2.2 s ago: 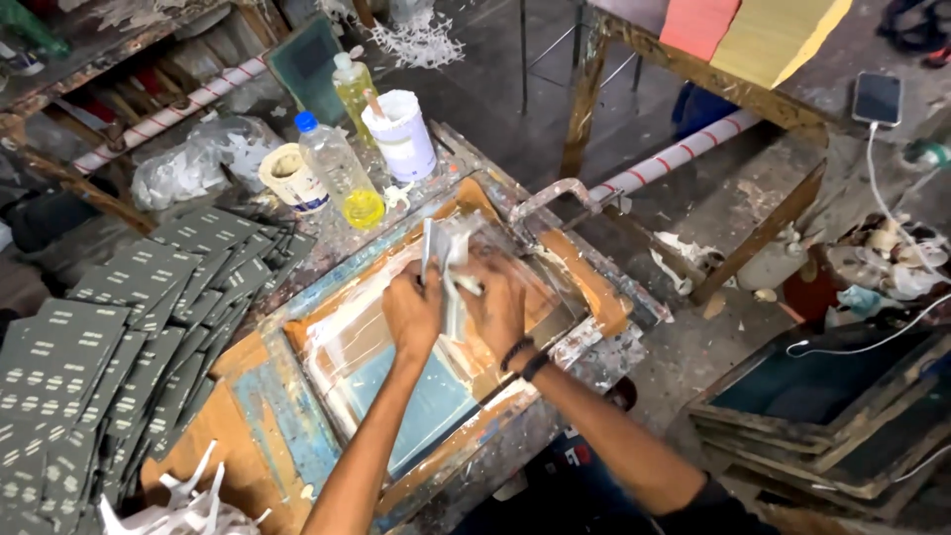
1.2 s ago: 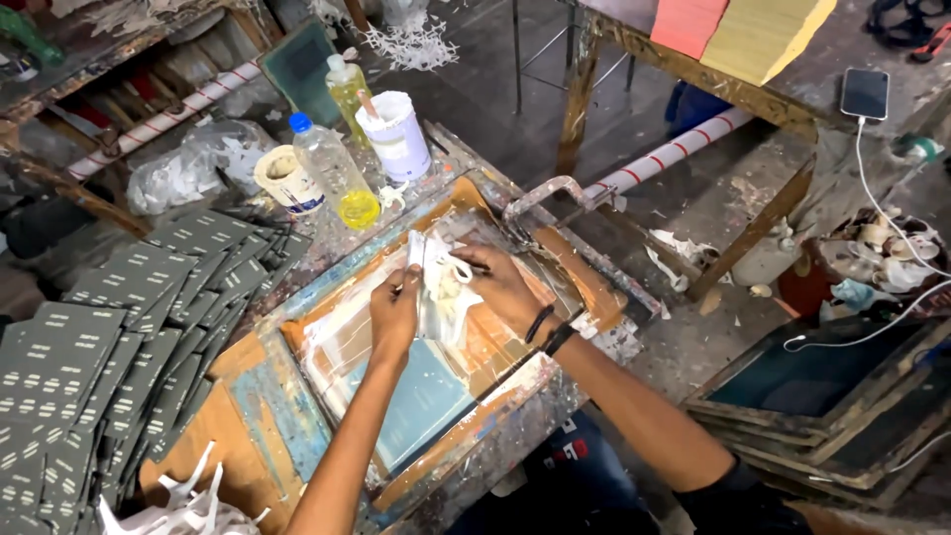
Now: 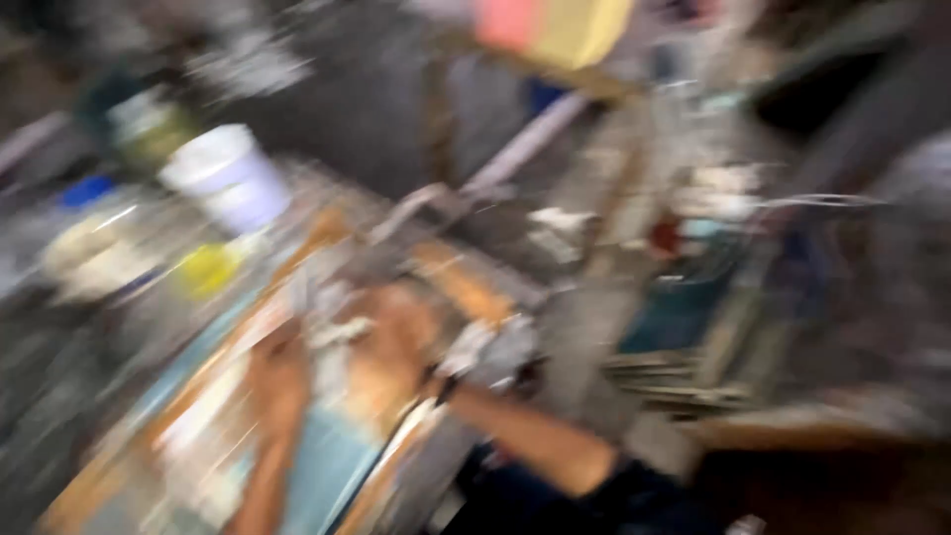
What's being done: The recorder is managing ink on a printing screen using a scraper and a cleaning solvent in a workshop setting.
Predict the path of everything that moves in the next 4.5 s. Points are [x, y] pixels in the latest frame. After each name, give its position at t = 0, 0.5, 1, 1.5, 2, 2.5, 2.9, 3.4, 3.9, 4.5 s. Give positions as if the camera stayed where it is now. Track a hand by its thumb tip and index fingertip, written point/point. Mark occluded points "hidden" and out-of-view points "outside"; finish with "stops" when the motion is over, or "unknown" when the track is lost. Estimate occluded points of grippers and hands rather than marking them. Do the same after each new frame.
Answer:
metal squeegee with purple blade: [316, 327] [313, 320] [311, 323] [315, 329] [316, 336] [319, 325] [297, 313] [295, 323] stops
small white ink-stained rag: [342, 327] [340, 318] [321, 306] [327, 301] [333, 305] [341, 316] [326, 309] [323, 284] [320, 271] [317, 278]
left hand: [295, 338]/[293, 328] [309, 311]/[306, 318] [298, 310]/[307, 327] [298, 317]/[303, 332] [297, 324]/[297, 329] [312, 326]/[297, 333] [280, 308]/[281, 326] [271, 315]/[287, 327] stops
right hand: [342, 345]/[341, 326] [349, 338]/[339, 322] [334, 329]/[322, 314] [335, 318]/[318, 302] [336, 319]/[323, 304] [349, 336]/[347, 332] [339, 330]/[322, 305] [327, 309]/[314, 291] [321, 279]/[316, 262] [318, 283]/[312, 269]

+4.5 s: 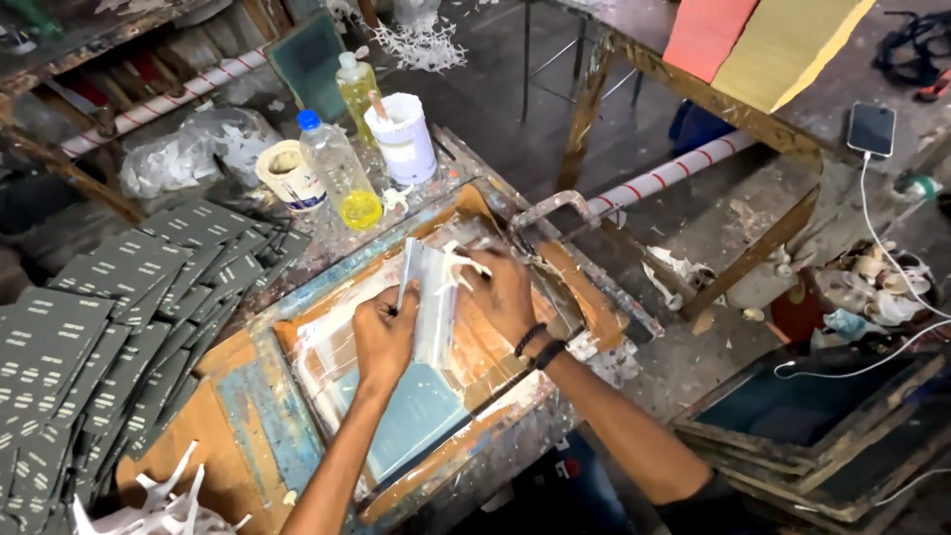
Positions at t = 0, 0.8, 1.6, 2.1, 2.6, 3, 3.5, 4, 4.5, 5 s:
metal squeegee with purple blade: [429, 299] [404, 276] [429, 287] [428, 281] [436, 279] [432, 284] [438, 302] [434, 309] [431, 301] [422, 285]
small white ink-stained rag: [462, 266] [436, 341] [462, 312] [451, 310] [448, 338] [445, 327] [455, 285] [452, 287] [445, 283] [438, 335]
left hand: [414, 286]/[419, 300] [385, 266]/[393, 286] [409, 271]/[419, 294] [415, 269]/[418, 283] [421, 271]/[422, 285] [414, 275]/[423, 294] [429, 292]/[427, 300] [426, 295]/[423, 298] [418, 291]/[417, 294] [412, 283]/[413, 295]
right hand: [462, 271]/[460, 256] [440, 344]/[434, 326] [472, 315]/[463, 302] [455, 322]/[457, 293] [462, 340]/[454, 318] [461, 328]/[452, 307] [464, 299]/[459, 280] [458, 295]/[456, 275] [450, 291]/[446, 272] [447, 334]/[442, 316]

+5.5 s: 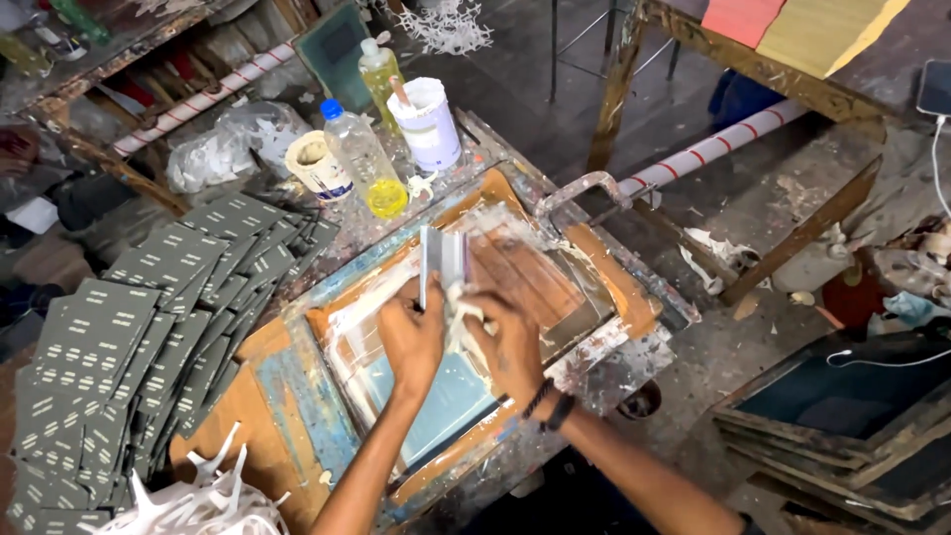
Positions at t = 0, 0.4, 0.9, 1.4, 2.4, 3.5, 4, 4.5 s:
metal squeegee with purple blade: [444, 278] [447, 288] [403, 286] [418, 298] [419, 294] [409, 296] [422, 281] [409, 295]
small white ink-stained rag: [464, 317] [464, 277] [487, 306] [483, 293] [482, 297] [482, 297] [502, 285] [494, 293]
left hand: [437, 281]/[438, 288] [436, 280]/[439, 295] [383, 288]/[387, 289] [406, 304]/[408, 306] [417, 301]/[401, 301] [406, 305]/[391, 300] [427, 295]/[391, 297] [391, 303]/[384, 295]
right hand: [471, 311]/[465, 291] [472, 283]/[466, 264] [495, 317]/[491, 298] [493, 295]/[494, 276] [483, 308]/[487, 283] [485, 303]/[486, 281] [496, 297]/[501, 279] [498, 292]/[499, 279]

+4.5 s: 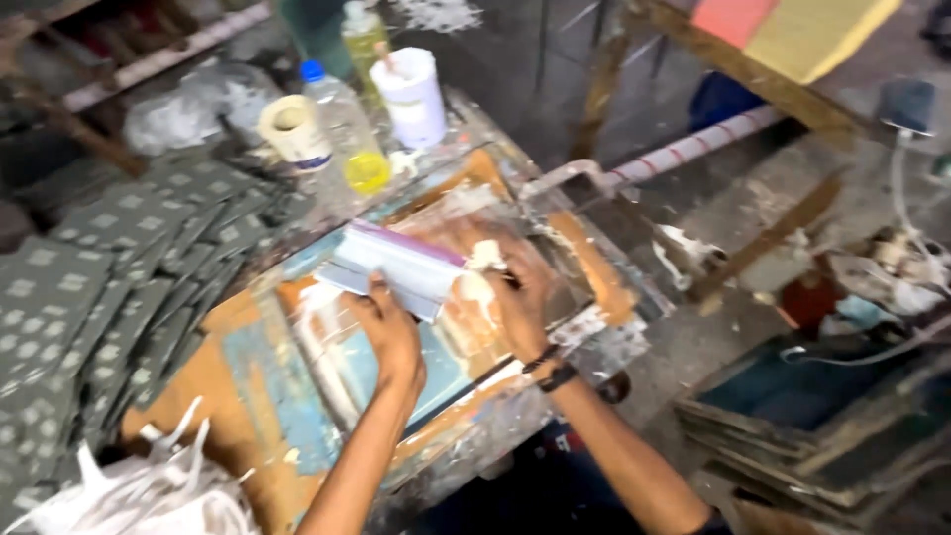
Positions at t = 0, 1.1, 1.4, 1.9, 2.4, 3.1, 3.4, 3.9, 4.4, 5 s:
metal squeegee with purple blade: [392, 272] [402, 290] [403, 288] [408, 291] [414, 287] [415, 284] [426, 299] [430, 307] [432, 300] [397, 279]
small white ink-stained rag: [480, 273] [469, 283] [467, 285] [475, 269] [472, 283] [489, 301] [460, 316] [460, 273] [465, 280] [474, 331]
left hand: [374, 279]/[365, 271] [389, 298]/[386, 296] [391, 299]/[388, 298] [391, 304]/[390, 305] [395, 301]/[392, 296] [380, 286]/[401, 276] [395, 292]/[415, 294] [405, 297]/[423, 301] [401, 291]/[415, 296] [364, 272]/[386, 281]
right hand: [484, 273]/[486, 260] [481, 283]/[479, 266] [479, 287]/[478, 270] [479, 280]/[478, 264] [483, 284]/[482, 269] [500, 302]/[495, 285] [476, 322]/[470, 304] [476, 284]/[474, 275] [479, 292]/[475, 281] [491, 330]/[485, 313]

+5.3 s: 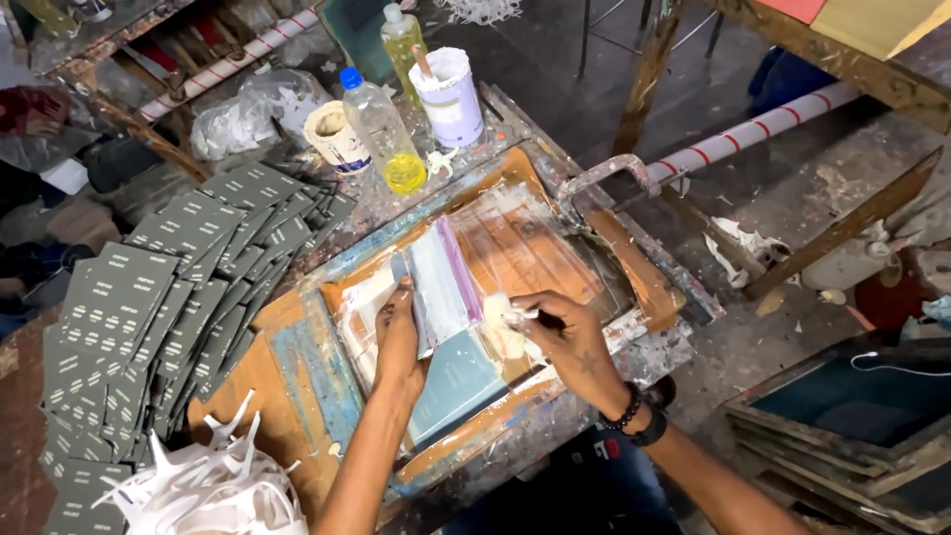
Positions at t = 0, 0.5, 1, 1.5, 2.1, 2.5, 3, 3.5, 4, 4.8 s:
metal squeegee with purple blade: [437, 287] [467, 324] [456, 333] [454, 335] [454, 340] [454, 343] [448, 332] [453, 325] [432, 307] [455, 319]
small white ink-stained rag: [505, 322] [511, 259] [505, 293] [502, 295] [512, 315] [510, 310] [531, 307] [529, 309] [503, 320] [486, 318]
left hand: [405, 279]/[427, 285] [438, 308]/[453, 308] [457, 356]/[442, 345] [459, 364]/[447, 353] [437, 375]/[457, 352] [433, 368]/[456, 350] [431, 371]/[461, 342] [449, 363]/[446, 330] [414, 329]/[401, 319] [433, 310]/[447, 305]
right hand: [518, 323]/[513, 306] [522, 265]/[517, 251] [525, 282]/[518, 266] [518, 297]/[513, 279] [526, 324]/[513, 296] [520, 320]/[516, 296] [543, 307]/[527, 293] [536, 305]/[524, 295] [522, 320]/[514, 303] [497, 331]/[483, 299]

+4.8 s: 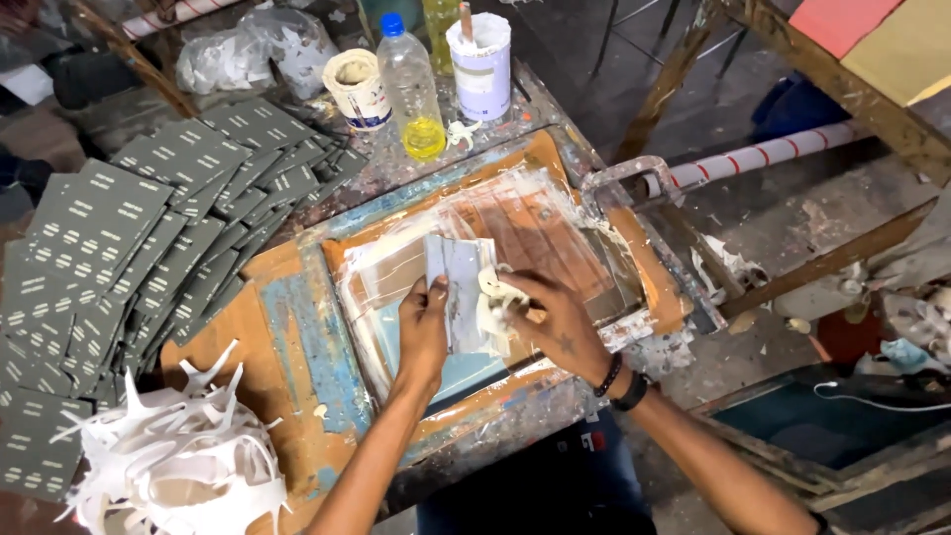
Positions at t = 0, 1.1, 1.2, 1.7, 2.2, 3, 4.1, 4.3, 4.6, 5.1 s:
metal squeegee with purple blade: [462, 294] [478, 268] [479, 268] [485, 265] [473, 262] [444, 275] [479, 259] [476, 247] [488, 259] [479, 262]
small white ink-stained rag: [498, 297] [510, 253] [507, 237] [512, 229] [504, 227] [508, 310] [514, 239] [502, 262] [519, 216] [508, 227]
left hand: [441, 281]/[455, 279] [470, 259]/[479, 268] [470, 258]/[479, 266] [472, 255]/[479, 264] [457, 252]/[464, 263] [427, 265]/[436, 266] [462, 247]/[473, 246] [465, 238]/[473, 241] [476, 247]/[481, 256] [469, 251]/[475, 253]
right hand: [508, 312]/[498, 278] [513, 257]/[512, 245] [514, 241]/[514, 229] [517, 240]/[516, 225] [509, 227]/[509, 214] [517, 312]/[503, 296] [524, 248]/[525, 228] [513, 262]/[508, 243] [526, 226]/[524, 208] [518, 233]/[517, 218]

